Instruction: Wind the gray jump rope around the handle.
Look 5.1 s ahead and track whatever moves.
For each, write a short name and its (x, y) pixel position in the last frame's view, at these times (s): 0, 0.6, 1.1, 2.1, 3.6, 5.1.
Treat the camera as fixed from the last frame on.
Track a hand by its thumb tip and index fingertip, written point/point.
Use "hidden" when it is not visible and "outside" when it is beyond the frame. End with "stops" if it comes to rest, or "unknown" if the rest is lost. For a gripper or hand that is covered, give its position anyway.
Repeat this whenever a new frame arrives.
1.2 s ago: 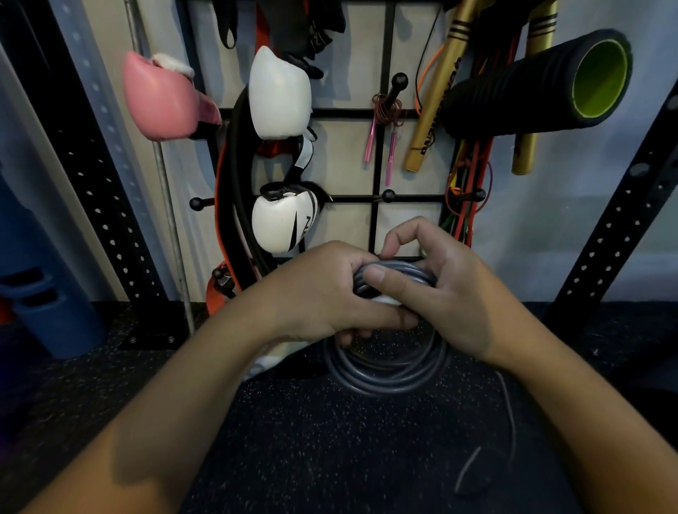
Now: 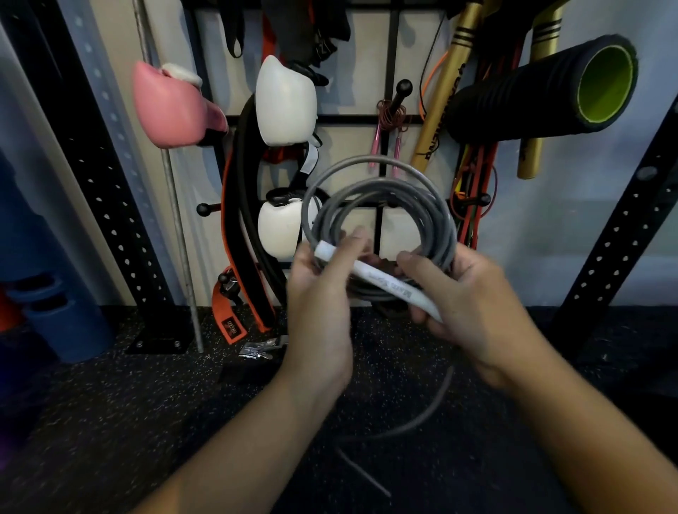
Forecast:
gray jump rope with white handle: (379, 233) (405, 327) (379, 290) (403, 312) (377, 245) (377, 355)
left hand: (370, 236)/(355, 229) (428, 371)/(441, 258) (395, 257)/(385, 242) (360, 217)/(323, 170) (364, 240)/(380, 260) (431, 372)/(424, 303)
right hand: (403, 254)/(399, 272) (399, 342)/(403, 321) (466, 214)/(426, 256) (409, 288)/(393, 257) (393, 267)/(383, 278) (402, 273)/(413, 272)

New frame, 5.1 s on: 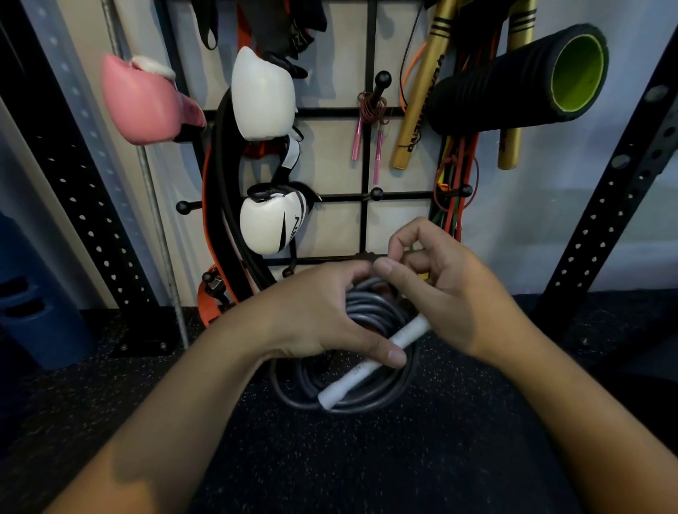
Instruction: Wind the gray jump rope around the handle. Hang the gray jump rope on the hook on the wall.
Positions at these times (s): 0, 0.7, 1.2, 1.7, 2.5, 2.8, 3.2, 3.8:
gray jump rope with white handle: (355, 348) (369, 280) (388, 335) (390, 316) (377, 264) (411, 214) (400, 187) (379, 195)
left hand: (407, 362)/(402, 293) (366, 230)/(360, 241) (391, 353)/(388, 238) (392, 302)/(384, 298) (367, 223)/(357, 210) (407, 171)/(394, 172) (396, 158)/(391, 154) (375, 178)/(370, 172)
right hand: (378, 264)/(390, 263) (366, 268)/(371, 247) (363, 306)/(355, 275) (418, 231)/(394, 271) (424, 230)/(398, 215) (457, 182)/(433, 199) (433, 165)/(422, 152) (398, 184)/(392, 175)

